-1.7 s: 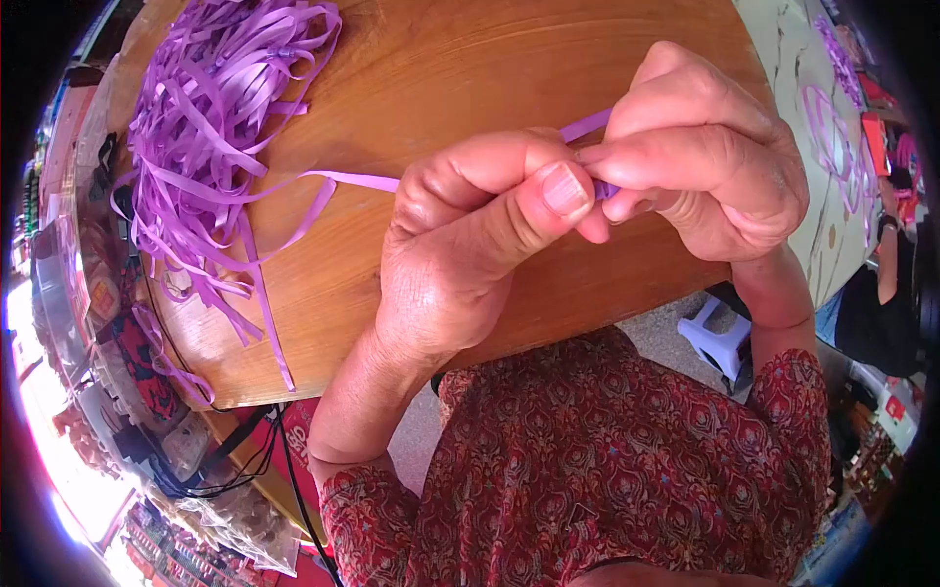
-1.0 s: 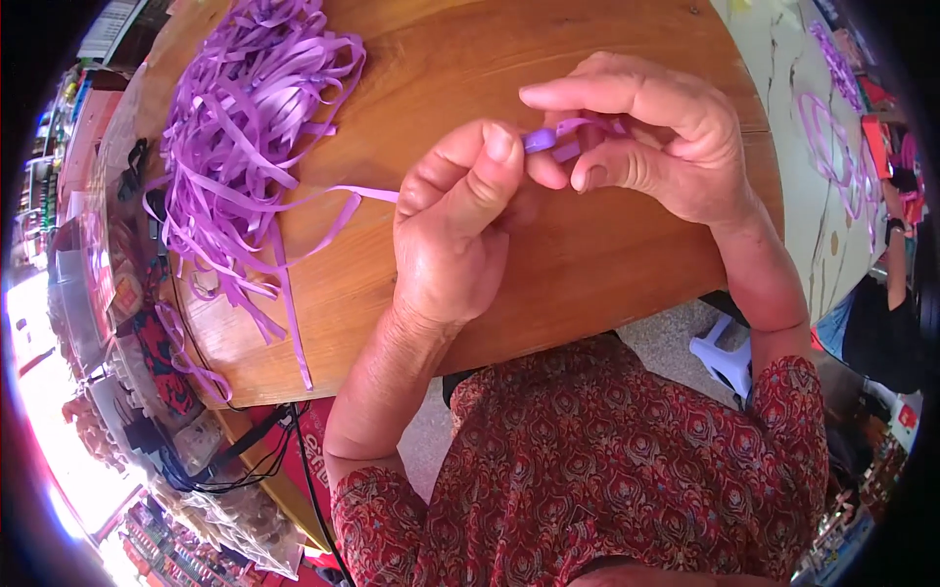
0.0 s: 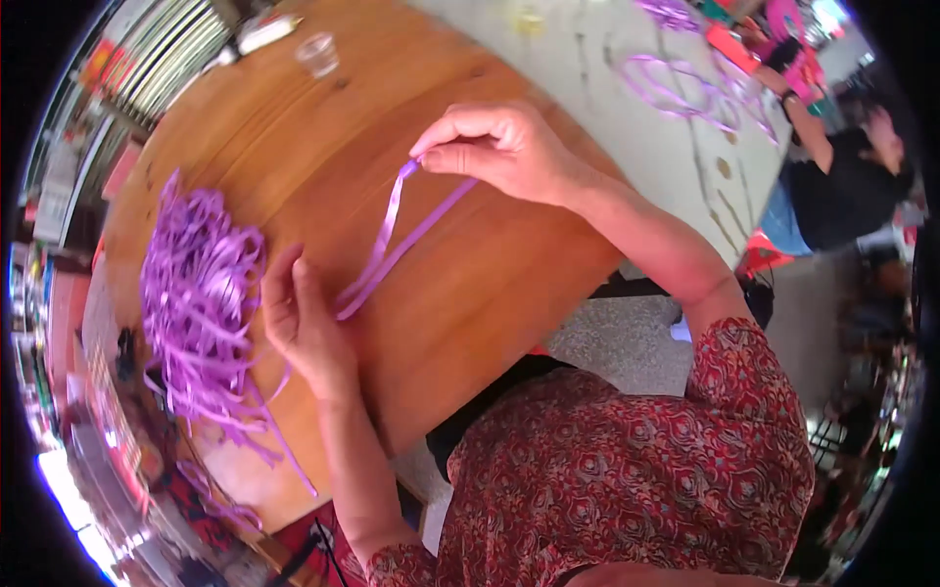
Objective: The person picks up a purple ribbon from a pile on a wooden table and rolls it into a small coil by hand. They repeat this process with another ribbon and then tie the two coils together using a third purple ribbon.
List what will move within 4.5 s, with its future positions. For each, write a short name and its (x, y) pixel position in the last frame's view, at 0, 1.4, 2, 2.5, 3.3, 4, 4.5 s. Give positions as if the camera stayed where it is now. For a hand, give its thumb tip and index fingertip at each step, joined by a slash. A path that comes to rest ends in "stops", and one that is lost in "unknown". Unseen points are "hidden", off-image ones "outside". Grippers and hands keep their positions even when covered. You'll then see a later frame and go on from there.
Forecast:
purple ribbon: hidden hidden (199, 220) (343, 242) (325, 205) (331, 252) (392, 210)
left hand: (299, 264)/(301, 249) (401, 255)/(396, 244) (399, 256)/(394, 255) (341, 263)/(295, 244) (235, 282)/(226, 279) (395, 213)/(394, 205) (386, 223)/(370, 189)
right hand: (434, 161)/(422, 154) (211, 274)/(207, 264) (161, 169)/(162, 169) (368, 217)/(325, 194) (459, 124)/(446, 124) (415, 193)/(398, 188) (413, 194)/(391, 192)

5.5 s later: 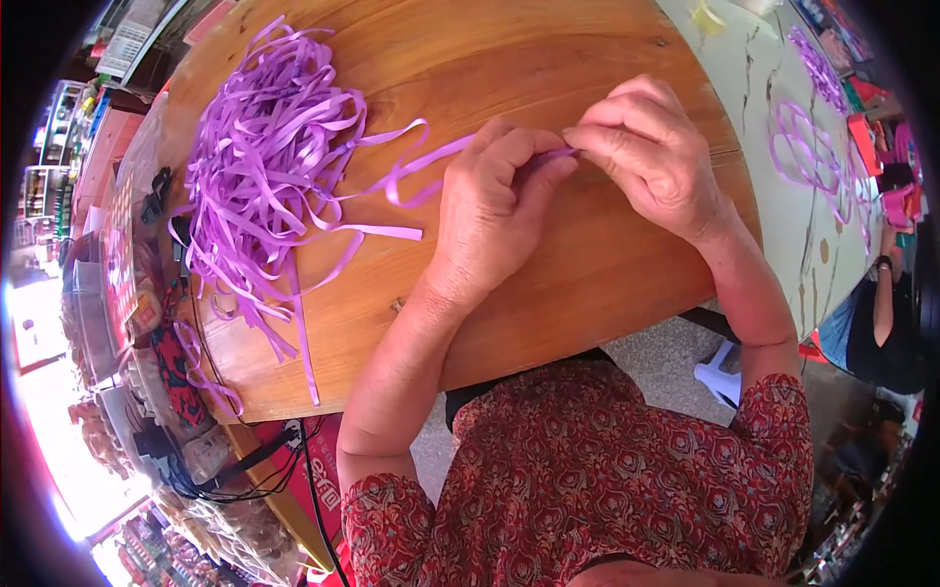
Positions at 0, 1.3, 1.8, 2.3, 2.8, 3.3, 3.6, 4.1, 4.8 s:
purple ribbon: (549, 156) (555, 128) (555, 133) (551, 153) (569, 157) (555, 137) (562, 141) stops
left hand: (560, 161)/(559, 150) (564, 152)/(557, 136) (550, 147)/(558, 143) (546, 157)/(549, 157) (560, 161)/(556, 156) (556, 151)/(549, 144) (552, 149)/(553, 141) (542, 147)/(552, 145) (555, 160)/(557, 151)
right hand: (592, 150)/(581, 132) (576, 146)/(556, 120) (571, 160)/(555, 126) (585, 160)/(561, 141) (596, 143)/(607, 144) (574, 150)/(572, 142) (589, 138)/(571, 141) (583, 146)/(584, 120) (593, 152)/(592, 149)

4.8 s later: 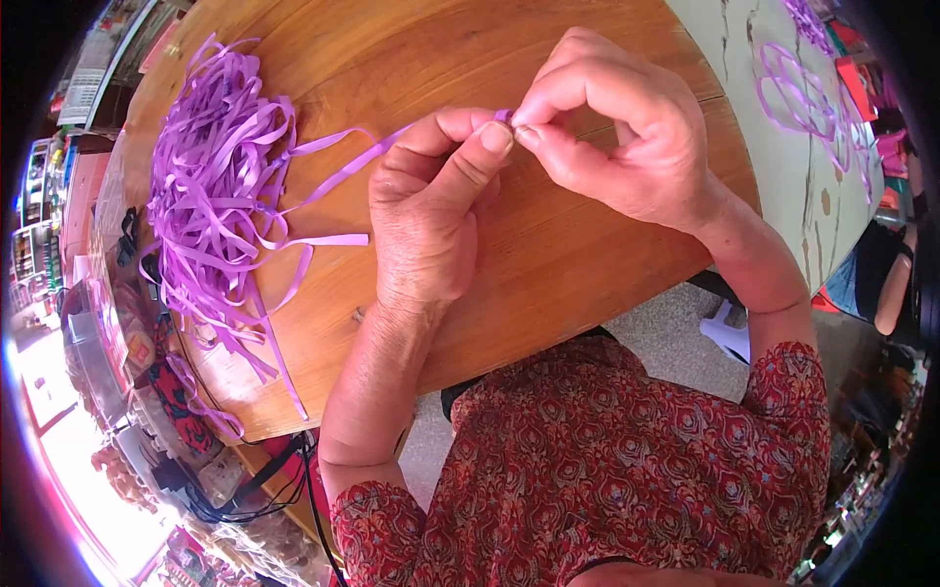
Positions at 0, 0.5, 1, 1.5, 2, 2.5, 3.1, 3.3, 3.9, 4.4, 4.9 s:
purple ribbon: (502, 117) (518, 126) (454, 167) (430, 159) (442, 167) (423, 199) (421, 121) (415, 79) (390, 124) (336, 174) (347, 144)
left hand: (494, 136)/(495, 125) (505, 149)/(503, 128) (504, 145)/(504, 141) (477, 128)/(477, 131) (493, 140)/(488, 141) (274, 108)/(270, 96) (322, 150)/(331, 120) (328, 145)/(332, 124) (299, 102)/(320, 94) (218, 147)/(219, 131) (215, 147)/(217, 133)
right hand: (539, 119)/(533, 116) (546, 108)/(529, 95) (541, 150)/(523, 113) (539, 135)/(516, 87) (536, 138)/(528, 118) (573, 33)/(564, 18) outside outside (494, 126)/(462, 79) (468, 119)/(448, 30) (433, 174)/(397, 143)

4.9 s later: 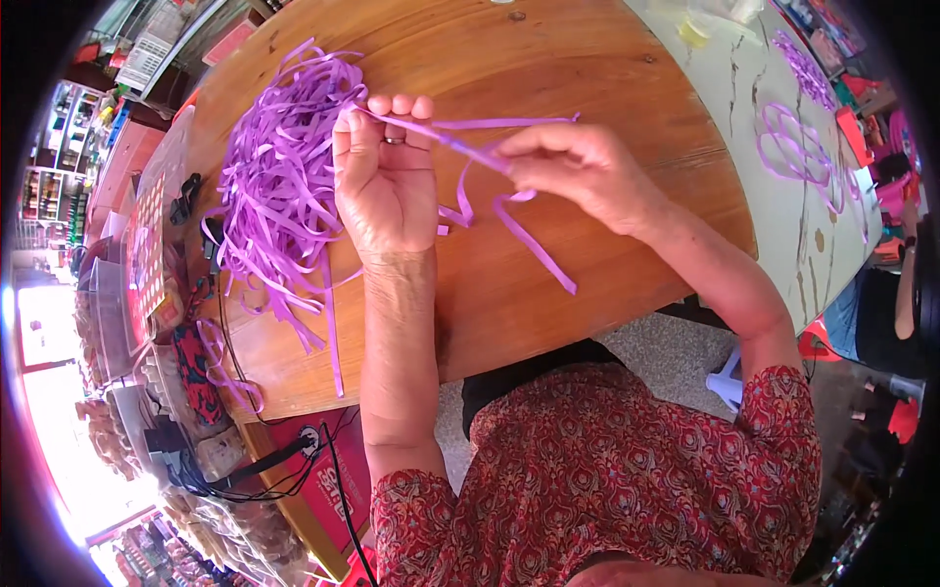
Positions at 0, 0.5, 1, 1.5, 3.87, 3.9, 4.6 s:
purple ribbon: (458, 147) (472, 151) (536, 143) (555, 147) (531, 123) (531, 123) (532, 146)
left hand: (350, 121)/(357, 111) (347, 120)/(354, 114) (520, 134)/(521, 103) (541, 155)/(535, 150) (539, 143)/(536, 132) (538, 143)/(534, 133) (533, 150)/(536, 148)
right hand: (515, 181)/(489, 156) (609, 206)/(599, 215) (574, 166)/(569, 152) (597, 151)/(589, 135) (556, 143)/(537, 124) (556, 143)/(539, 126) (561, 152)/(539, 137)

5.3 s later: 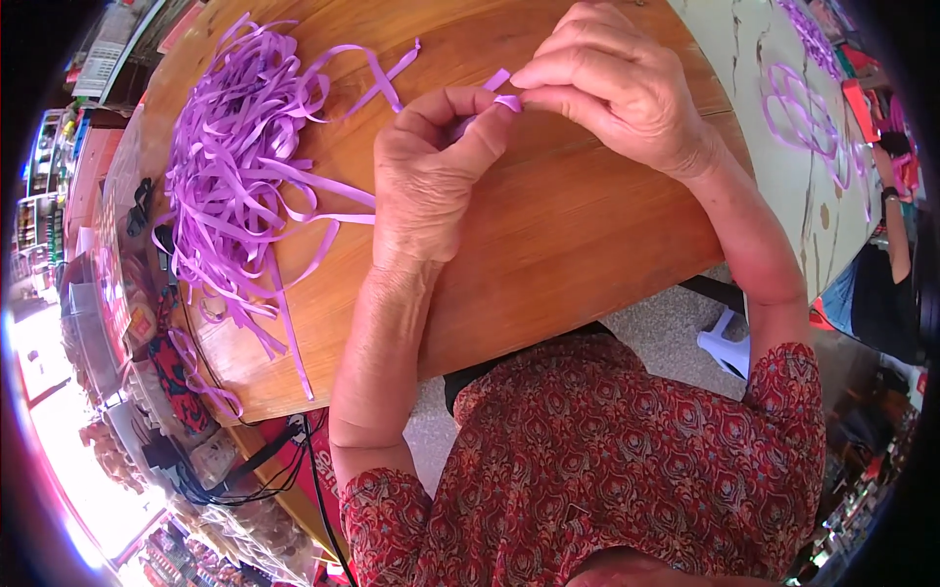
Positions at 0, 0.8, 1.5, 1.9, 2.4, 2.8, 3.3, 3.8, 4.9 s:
purple ribbon: (505, 103) (507, 99) (500, 91) (510, 100) (507, 105) (511, 109) (521, 111) (421, 100) (505, 106)
left hand: (513, 110)/(506, 108) (502, 114)/(496, 100) (484, 108)/(486, 94) (500, 113)/(502, 99) (501, 123)/(503, 105) (503, 121)/(505, 104) (509, 127)/(515, 110) (496, 115)/(509, 105) (480, 109)/(472, 103)
right hand: (533, 79)/(537, 65) (531, 95)/(522, 102) (539, 88)/(517, 53) (538, 89)/(523, 73) (540, 107)/(522, 89) (556, 109)/(540, 91) (552, 123)/(542, 99) (532, 141)/(510, 98) (546, 97)/(524, 75)

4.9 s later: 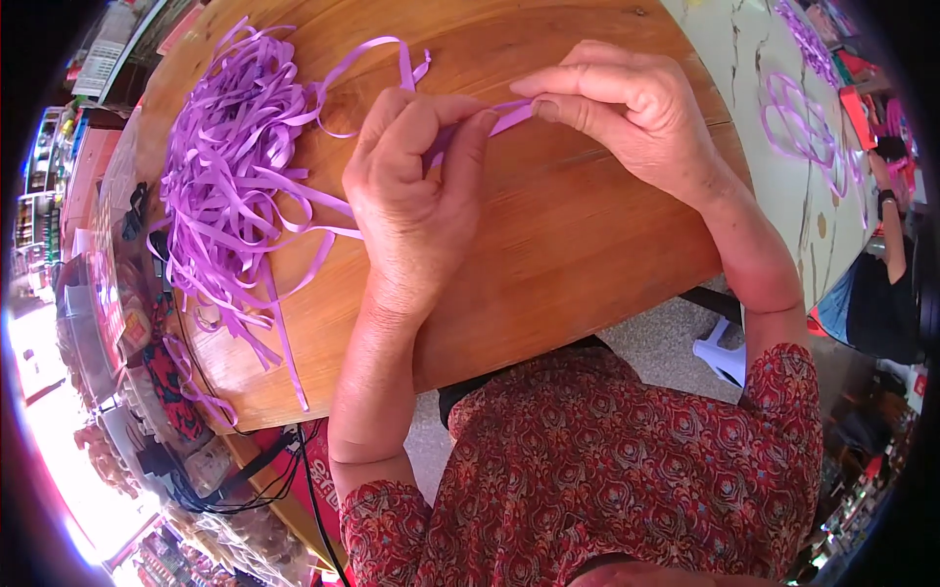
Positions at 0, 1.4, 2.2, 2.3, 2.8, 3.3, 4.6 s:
purple ribbon: (507, 117) (514, 106) (537, 93) (530, 92) (511, 94) (499, 105) (514, 120)
left hand: (481, 120)/(473, 114) (483, 117)/(472, 112) (493, 111)/(486, 101) (498, 114)/(492, 100) (524, 125)/(515, 107) (513, 126)/(509, 121) (514, 126)/(511, 121)
right hand: (548, 109)/(527, 86) (552, 111)/(525, 76) (586, 111)/(526, 99) (565, 114)/(507, 90) (538, 120)/(502, 84) (536, 135)/(517, 95) (565, 124)/(554, 76)

